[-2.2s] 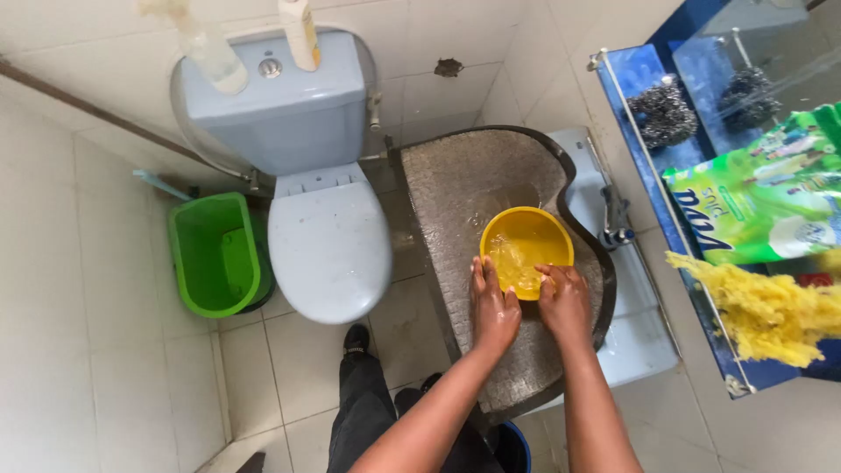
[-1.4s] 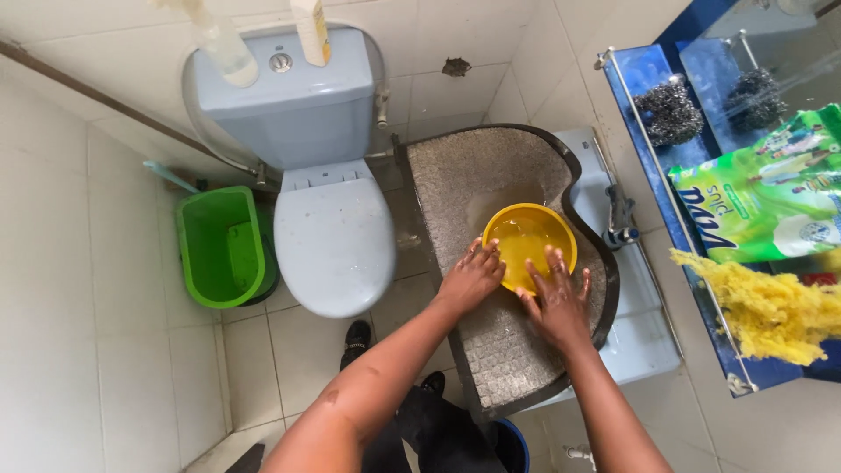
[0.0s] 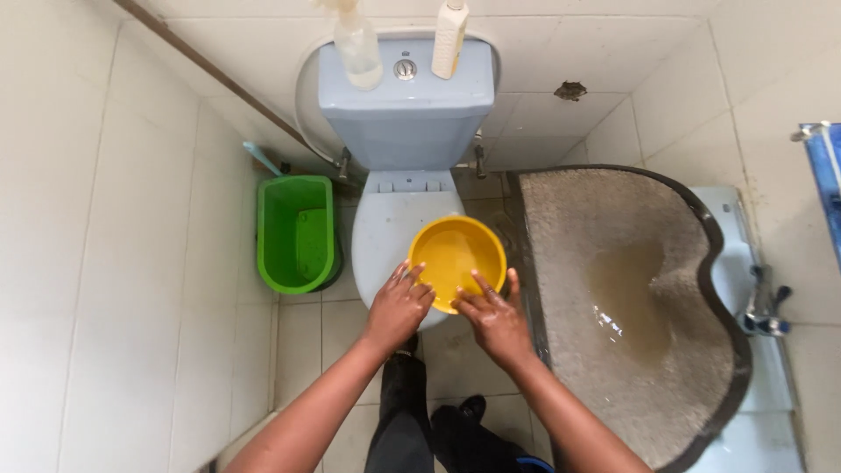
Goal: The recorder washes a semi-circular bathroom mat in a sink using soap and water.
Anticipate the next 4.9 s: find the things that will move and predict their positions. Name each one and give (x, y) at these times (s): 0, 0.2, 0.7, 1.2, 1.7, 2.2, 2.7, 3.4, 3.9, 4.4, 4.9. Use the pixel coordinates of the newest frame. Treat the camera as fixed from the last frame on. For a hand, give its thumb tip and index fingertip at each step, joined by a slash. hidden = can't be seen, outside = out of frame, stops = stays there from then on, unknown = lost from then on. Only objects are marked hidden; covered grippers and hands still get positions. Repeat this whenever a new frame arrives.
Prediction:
yellow plastic bowl: (457, 263) (426, 265) (419, 258) stops
semi-circular bathroom mat: (624, 315) (624, 315) (624, 315) (624, 315) (624, 315) (624, 315) (598, 318) (599, 321) (572, 310) (602, 312) (595, 284)
left hand: (424, 300)/(429, 292) (397, 294)/(402, 288) (397, 281)/(398, 277) (397, 281)/(402, 278) (494, 277)/(498, 257) (572, 283)/(590, 272) (602, 331)/(602, 300) (648, 336)/(655, 297) (607, 353)/(604, 328) (627, 349)/(623, 328) (594, 379)/(595, 351)
right hand: (473, 309)/(457, 302) (439, 302)/(426, 298) (428, 285)/(420, 280) (429, 281)/(422, 277) (496, 272)/(493, 246) (605, 320)/(609, 295) (606, 342)/(616, 318) (612, 389)/(615, 380) (612, 355)/(629, 342) (603, 412)/(619, 400) (610, 339)/(623, 331)

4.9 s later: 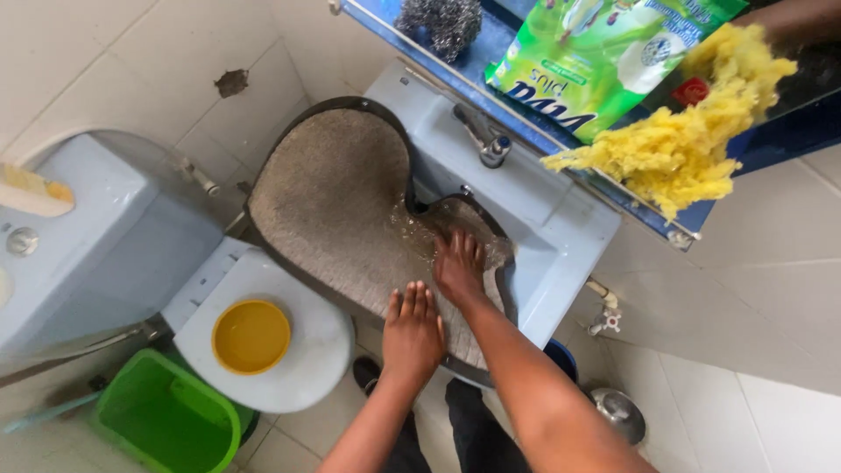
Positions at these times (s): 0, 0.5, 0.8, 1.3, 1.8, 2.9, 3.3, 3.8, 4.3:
semi-circular bathroom mat: (381, 236) (394, 250) (400, 260) (410, 263) (397, 265) (401, 259) (393, 253) (392, 253) (396, 263)
left hand: (439, 320)/(426, 292) (454, 287)/(438, 258) (476, 320)/(468, 295) (443, 268)/(420, 238) (444, 274)/(427, 252) (453, 243)/(455, 234) (439, 250)/(425, 229) (438, 239)/(432, 240) (436, 240)/(417, 225)
right hand: (438, 261)/(444, 240) (466, 264)/(467, 282) (499, 364)/(482, 347) (499, 266)/(492, 255) (491, 241)/(475, 238) (503, 238)/(493, 232) (469, 232)/(469, 233) (483, 244)/(477, 240) (422, 226)/(425, 210)

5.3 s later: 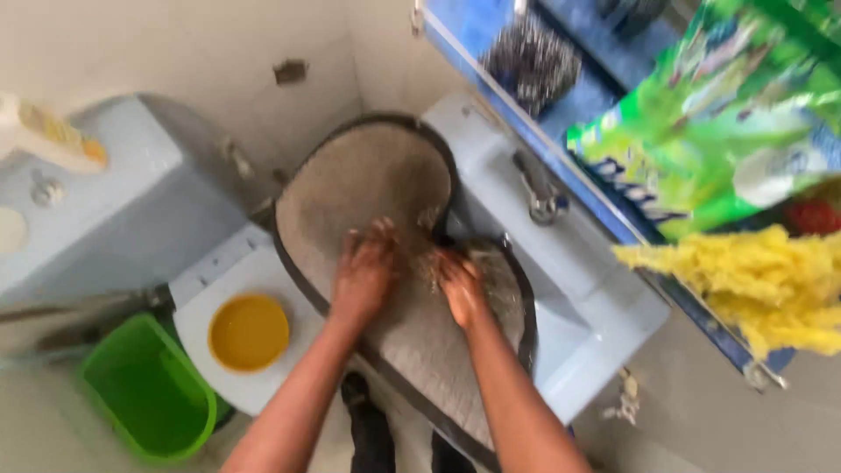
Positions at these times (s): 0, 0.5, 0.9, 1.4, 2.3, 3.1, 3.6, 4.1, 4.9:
semi-circular bathroom mat: (407, 276) (410, 272) (435, 287) (454, 294) (468, 290) (453, 305) (458, 311) (469, 314) (456, 300)
left hand: (395, 271)/(395, 236) (384, 272)/(380, 223) (418, 294)/(406, 246) (423, 265)/(417, 242) (428, 257)/(425, 221) (378, 240)/(376, 214) (371, 245)/(371, 239) (392, 249)/(387, 247) (429, 268)/(428, 240)
right hand: (451, 261)/(446, 251) (426, 225)/(415, 211) (466, 262)/(478, 256) (456, 246)/(464, 243) (435, 262)/(434, 239) (390, 192)/(395, 185) (385, 189)/(375, 183) (407, 202)/(396, 203) (442, 269)/(454, 241)

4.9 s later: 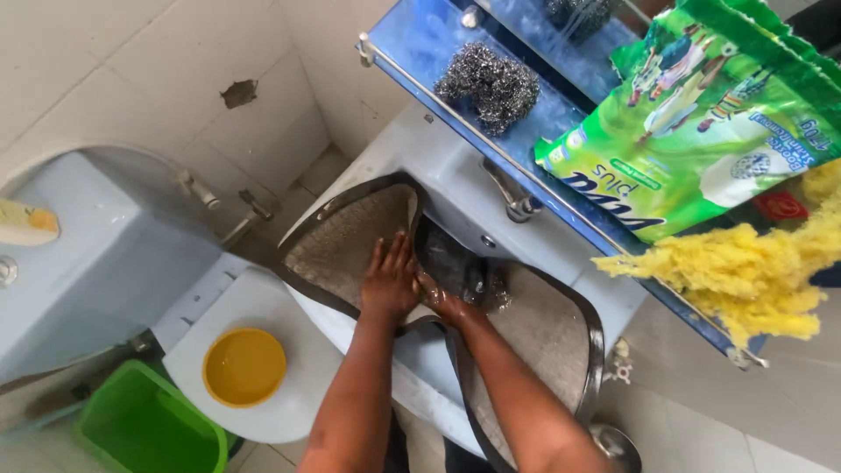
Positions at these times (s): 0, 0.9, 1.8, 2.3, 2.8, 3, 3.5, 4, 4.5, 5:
semi-circular bathroom mat: (449, 309) (457, 290) (446, 315) (455, 323) (452, 361) (449, 366) (459, 387) (474, 422) (404, 423) (444, 350)
left hand: (417, 278)/(412, 249) (425, 268)/(423, 257) (437, 359)/(427, 343) (411, 374)/(426, 348) (419, 404)/(429, 393) (413, 448)/(429, 431) outside/(440, 471) outside outside (460, 274)/(452, 254)
right hand: (430, 283)/(438, 251) (445, 302)/(440, 299) (447, 307)/(440, 287) (409, 381)/(419, 333) (476, 441)/(447, 392) outside/(457, 438) outside outside outside (525, 334)/(497, 284)

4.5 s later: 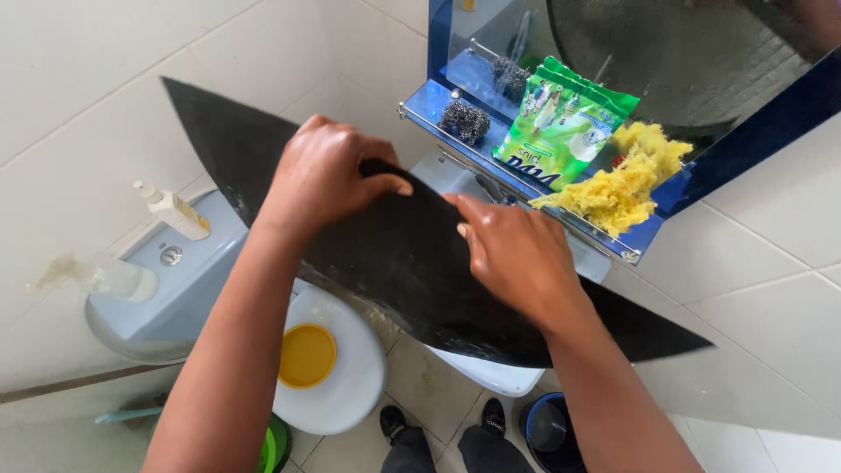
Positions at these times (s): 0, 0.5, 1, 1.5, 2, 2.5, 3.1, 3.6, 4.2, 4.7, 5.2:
yellow plastic bowl: (306, 356) (306, 356) (306, 356) (306, 356) (306, 356) (306, 356) (299, 343) (290, 341) (280, 291) (411, 261) (445, 257)
semi-circular bathroom mat: (414, 256) (442, 291) (446, 288) (452, 268) (445, 252) stops
left hand: (410, 192)/(390, 165) (442, 209)/(437, 197) (466, 252)/(457, 216) (462, 282)/(449, 252) (392, 307)/(378, 283) (302, 339)/(283, 320) (288, 380)/(285, 350) (281, 370)/(285, 355) (265, 343)/(283, 325) (404, 308)/(414, 297) (442, 289)/(442, 267)
right hand: (467, 230)/(450, 195) (478, 237)/(461, 211) (493, 239)/(486, 221) (490, 252)/(491, 222) (393, 301)/(380, 280) (305, 334)/(288, 315) (312, 345)/(293, 339) (307, 351)/(306, 350) (319, 324)/(292, 317) (420, 281)/(416, 263) (443, 262)/(438, 260)

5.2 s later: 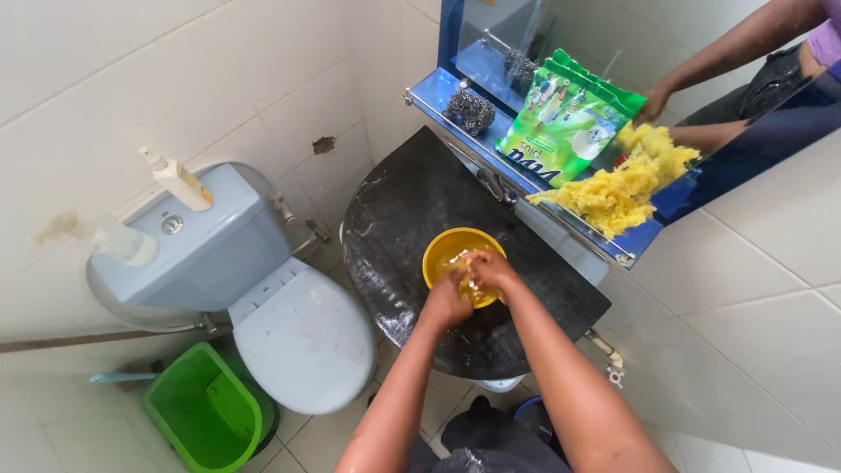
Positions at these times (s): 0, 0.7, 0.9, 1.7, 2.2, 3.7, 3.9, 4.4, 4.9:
yellow plastic bowl: (464, 265) (464, 265) (464, 265) (479, 264) (449, 237) (473, 230) (461, 235) (460, 237) (470, 243)
left hand: (466, 293)/(467, 271) (431, 251)/(443, 242) (397, 270)/(412, 256) (446, 305)/(438, 276) (454, 286)/(436, 266) (455, 291)/(440, 266) (462, 295)/(449, 272) (459, 287)/(458, 276) (460, 279)/(468, 267)
right hand: (467, 265)/(462, 262) (467, 232)/(463, 242) (423, 244)/(429, 257) (503, 275)/(509, 262) (465, 257)/(471, 249) (488, 256)/(490, 259) (481, 260)/(481, 258) (489, 256)/(486, 255) (482, 281)/(479, 269)

